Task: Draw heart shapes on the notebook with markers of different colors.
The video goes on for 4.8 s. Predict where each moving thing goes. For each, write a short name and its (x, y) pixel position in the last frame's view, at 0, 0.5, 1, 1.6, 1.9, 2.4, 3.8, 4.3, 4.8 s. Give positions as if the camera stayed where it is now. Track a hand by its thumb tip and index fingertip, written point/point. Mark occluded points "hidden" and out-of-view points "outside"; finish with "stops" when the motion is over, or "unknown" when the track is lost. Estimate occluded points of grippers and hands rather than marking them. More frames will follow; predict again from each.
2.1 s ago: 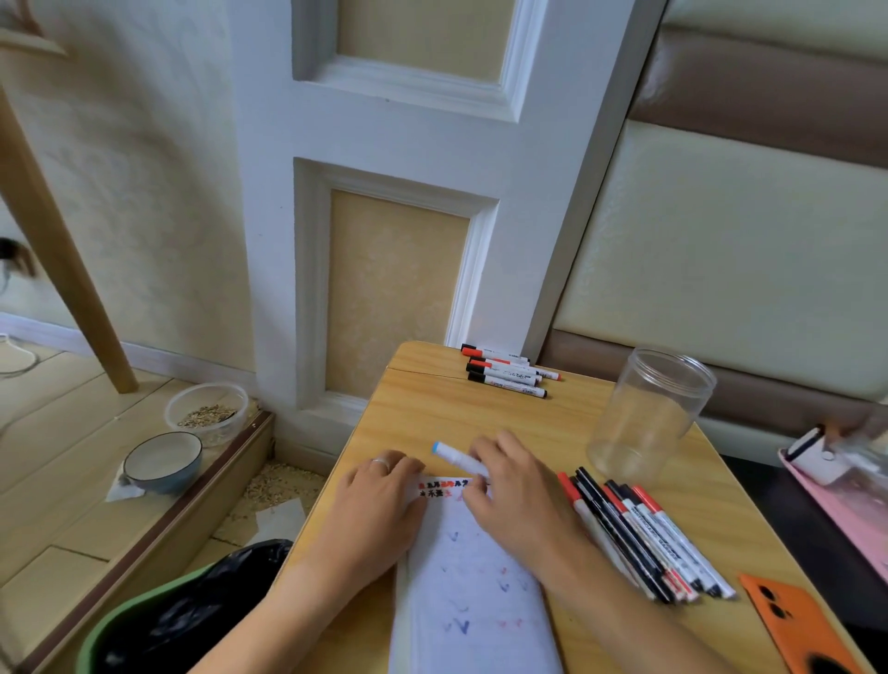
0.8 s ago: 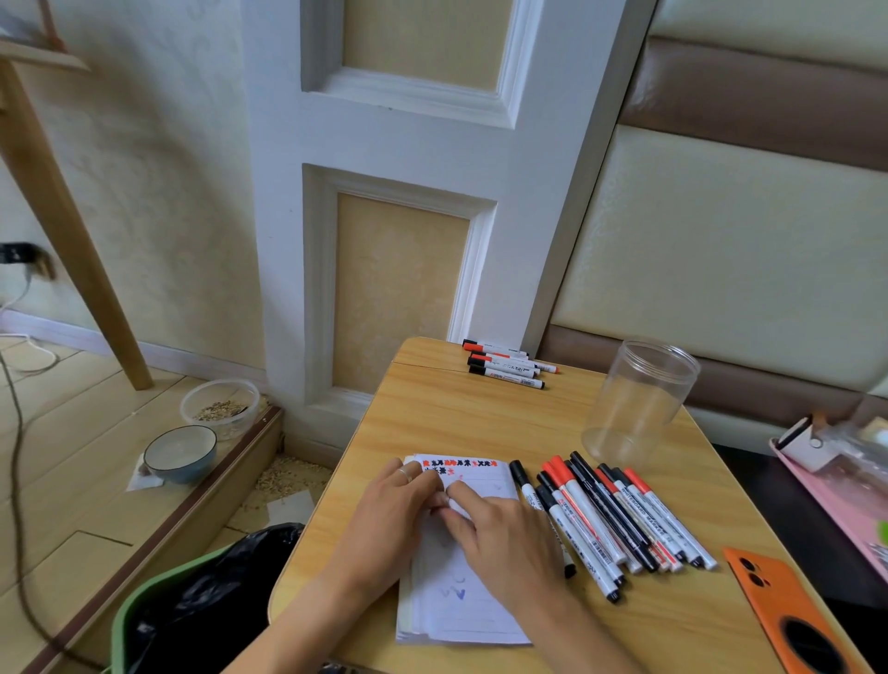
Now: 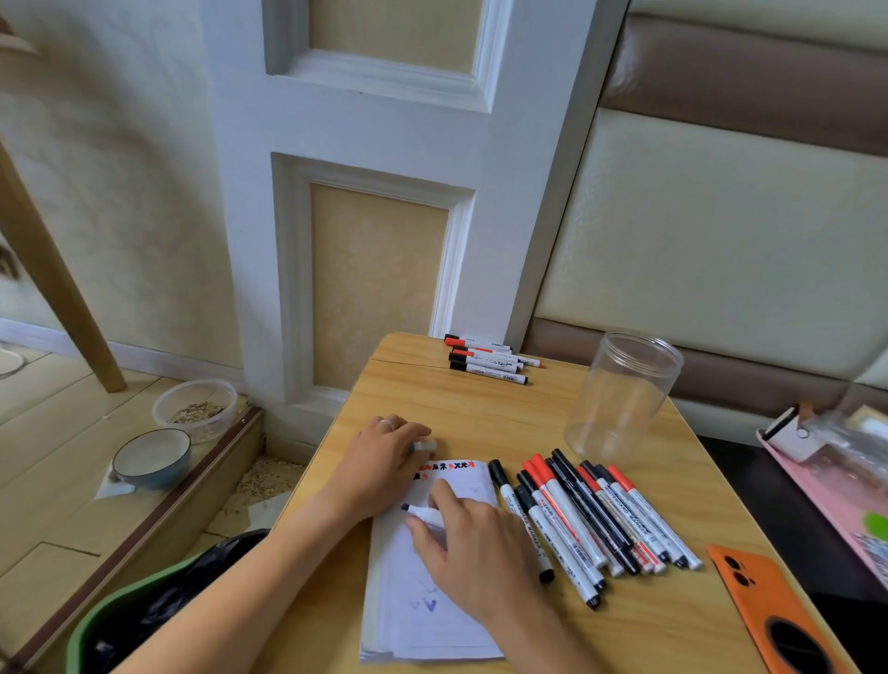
white marker with blue ends: (433, 517) (449, 491) (478, 408) (492, 445) (491, 450) (490, 448) (485, 449) (492, 448) (426, 474)
white and blue marker cap: hidden hidden (502, 415) (530, 434) (526, 436) (524, 433) (518, 432) (529, 437) (396, 517)
left hand: (425, 448)/(428, 428) (410, 519)/(414, 459) (407, 515)/(409, 454) (420, 518)/(409, 455) (418, 518)/(407, 452) (415, 521)/(407, 452) (418, 518)/(407, 452) (420, 518)/(407, 452) (420, 529)/(414, 488)
right hand: (410, 517)/(437, 509) (438, 498)/(438, 482) (458, 424)/(454, 395) (445, 445)/(456, 459) (445, 456)/(456, 465) (445, 454)/(457, 464) (440, 458)/(454, 469) (442, 447)/(454, 461) (459, 469)/(441, 438)

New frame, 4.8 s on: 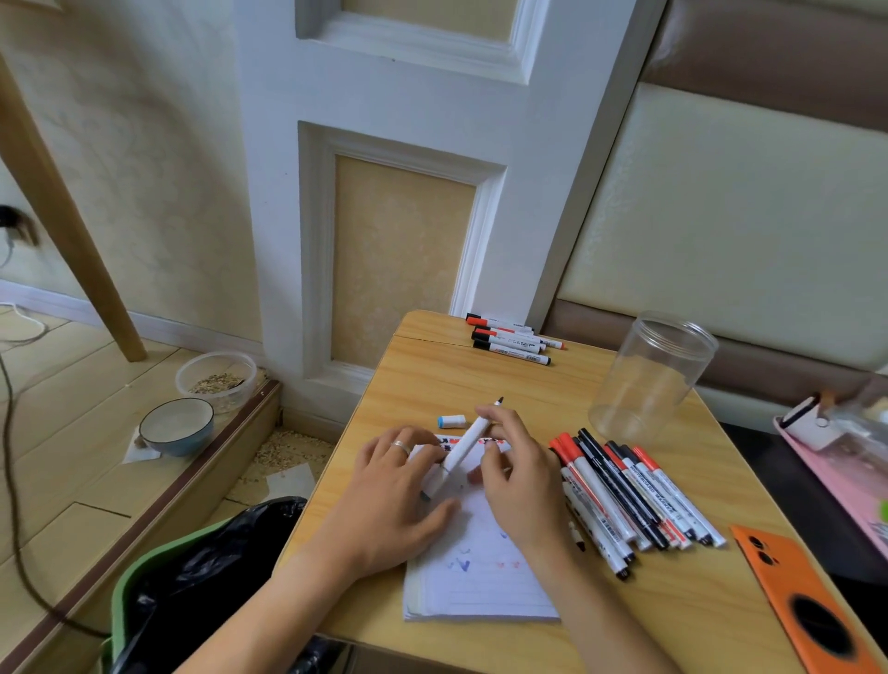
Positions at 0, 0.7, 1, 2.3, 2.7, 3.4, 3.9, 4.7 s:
white marker with blue ends: (461, 447) hidden hidden (474, 430) (485, 430) (462, 444) (443, 450) (447, 458)
white and blue marker cap: (451, 421) (451, 421) (451, 421) (409, 437) (410, 434) (408, 427) hidden hidden
white and blue marker cap: (431, 488) hidden hidden (524, 432) (538, 432) (515, 462) hidden hidden
left hand: (456, 499)/(447, 460) (432, 456)/(431, 475) (426, 456)/(418, 481) (409, 440)/(415, 436) (404, 437)/(413, 432) (393, 427)/(410, 420) (413, 440)/(429, 435) (415, 453)/(431, 447)
right hand: (492, 444)/(476, 413) (439, 461)/(436, 444) (435, 467)/(443, 463) (495, 429)/(506, 426) (502, 431)/(510, 430) (478, 444)/(483, 448) (449, 460)/(452, 453) (448, 465)/(459, 463)

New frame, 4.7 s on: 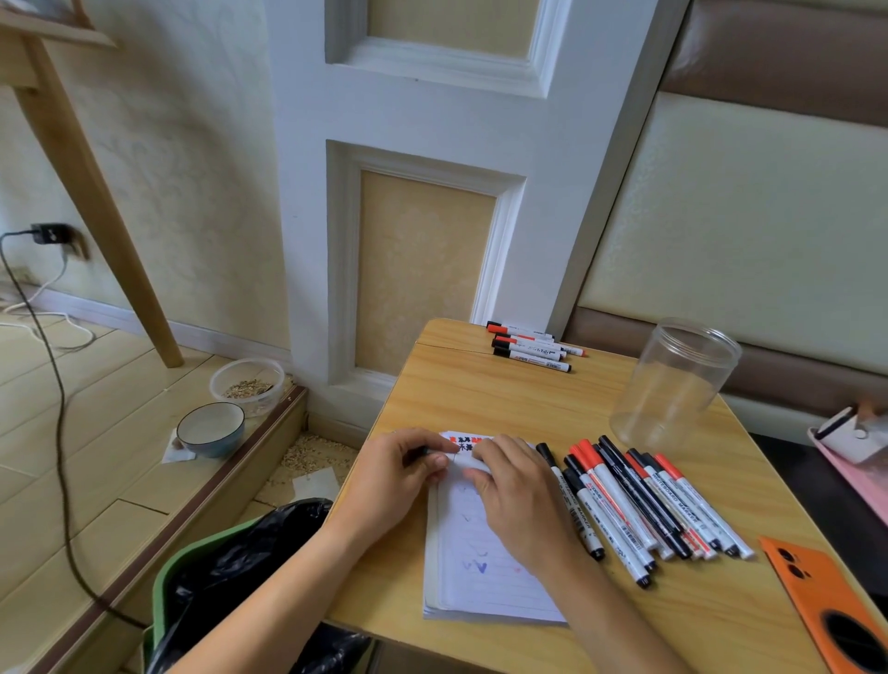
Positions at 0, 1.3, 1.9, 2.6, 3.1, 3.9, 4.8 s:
white marker with blue ends: (468, 461) (482, 439) (494, 440) (461, 470) (473, 468) (474, 469) (534, 417)
white and blue marker cap: hidden hidden (544, 426) hidden hidden hidden (564, 426)
left hand: (436, 456)/(453, 450) (454, 462)/(471, 428) (448, 437)/(448, 466) (454, 442)/(445, 471) (431, 425)/(433, 443) (451, 425)/(451, 393) (465, 481)/(446, 424)
right hand: (469, 468)/(479, 467) (478, 440)/(488, 441) (476, 458)/(472, 441) (454, 470)/(456, 463) (449, 463)/(473, 455) (460, 458)/(471, 448) (495, 409)/(500, 405)

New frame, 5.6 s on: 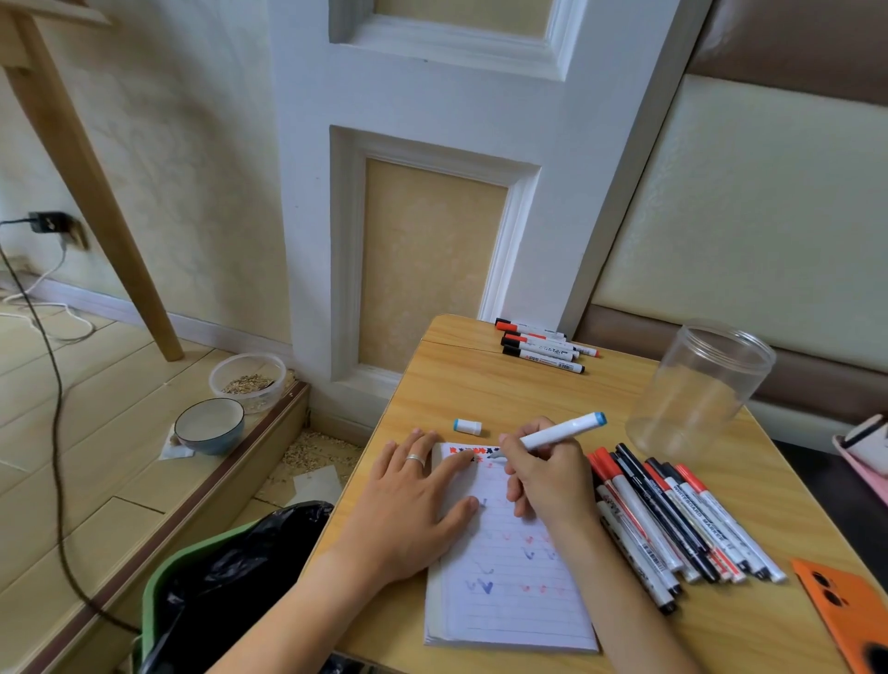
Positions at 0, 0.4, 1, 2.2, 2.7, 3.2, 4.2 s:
white marker with blue ends: (551, 435) (544, 437) (545, 438) (546, 440) (544, 442) (544, 445) (463, 453)
white and blue marker cap: (592, 420) (583, 421) (586, 425) (582, 425) (578, 430) (591, 438) hidden
white and blue marker cap: (468, 427) (468, 427) (468, 427) (468, 427) (470, 433) (463, 454) (416, 440)
left hand: (475, 492)/(471, 440) (473, 492)/(469, 440) (474, 491)/(470, 439) (476, 492)/(473, 444) (477, 424)/(475, 415) (471, 453)/(473, 449) (442, 446)/(441, 436)
right hand: (503, 435)/(513, 451) (498, 437)/(508, 454) (502, 438)/(510, 454) (499, 445)/(508, 456) (500, 447)/(510, 458) (492, 441)/(506, 453) (478, 450)/(483, 458)

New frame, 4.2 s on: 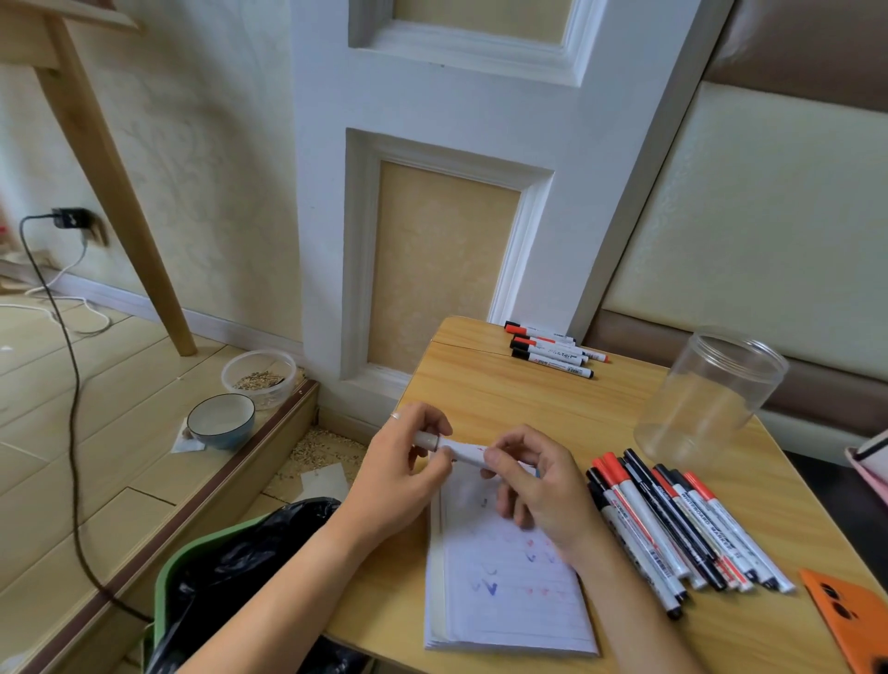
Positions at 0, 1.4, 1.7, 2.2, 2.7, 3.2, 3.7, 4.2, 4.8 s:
white marker with blue ends: (472, 453) (456, 475) (388, 472) (266, 585) hidden hidden hidden hidden hidden
white and blue marker cap: hidden hidden (423, 453) (307, 533) hidden hidden hidden hidden hidden
white and blue marker cap: (426, 439) hidden hidden (222, 641) hidden hidden hidden hidden hidden
black whiteboard marker: (555, 364) (555, 364) (555, 364) (555, 364) (555, 364) (555, 364) (545, 364) (515, 402) (498, 474)
black marker cap: (520, 354) (520, 354) (520, 354) (520, 354) (520, 354) (520, 354) (520, 358) (488, 392) (485, 466)
left hand: (452, 446)/(450, 436) (447, 481)/(435, 470) (369, 482)/(369, 468) (285, 530)/(266, 520) (441, 469)/(459, 449) (464, 446)/(479, 437) (467, 448)/(480, 436) (457, 451)/(473, 407) (476, 469)/(491, 466)
right hand: (487, 451)/(492, 459) (464, 481)/(482, 454) (461, 480)/(481, 455) (462, 478)/(481, 460) (470, 477)/(485, 453) (530, 394)/(529, 388) (554, 369)/(556, 349) (523, 406)/(523, 400) (498, 478)/(500, 470)

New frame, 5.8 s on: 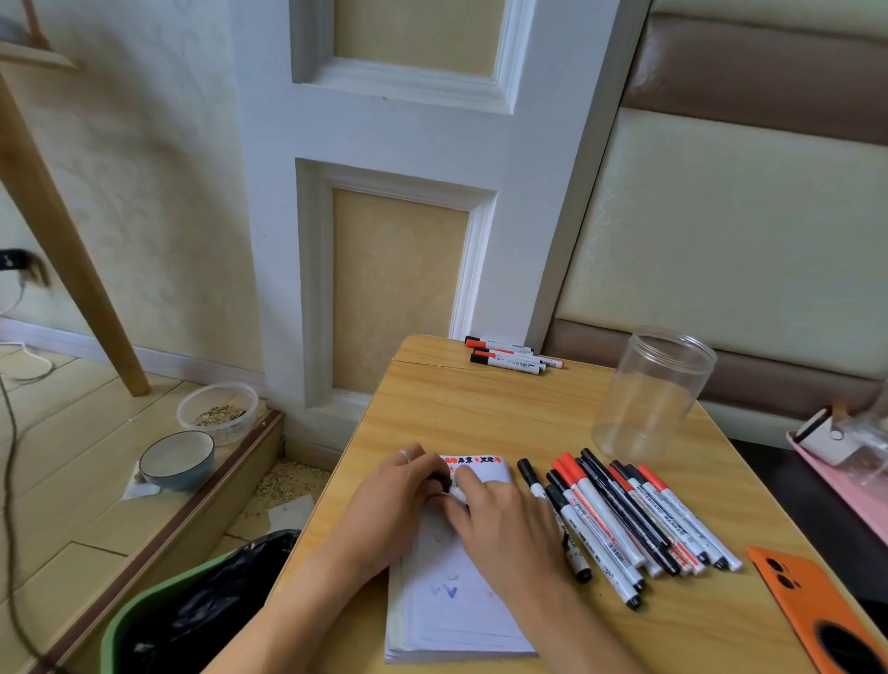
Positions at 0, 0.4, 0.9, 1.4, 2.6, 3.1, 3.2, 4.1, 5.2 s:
black whiteboard marker: (458, 493) (458, 487) (460, 488) (503, 467) (507, 446) stops
black marker cap: (440, 481) (440, 436) (440, 451) stops
left hand: (431, 479)/(446, 483) (442, 437)/(451, 431) (438, 455)/(437, 414) (448, 508)/(432, 450) (443, 508)/(455, 476) stops
right hand: (441, 503)/(464, 496) (444, 508)/(468, 491) (448, 479)/(465, 451) (501, 441)/(503, 430) (466, 448)/(478, 458) stops

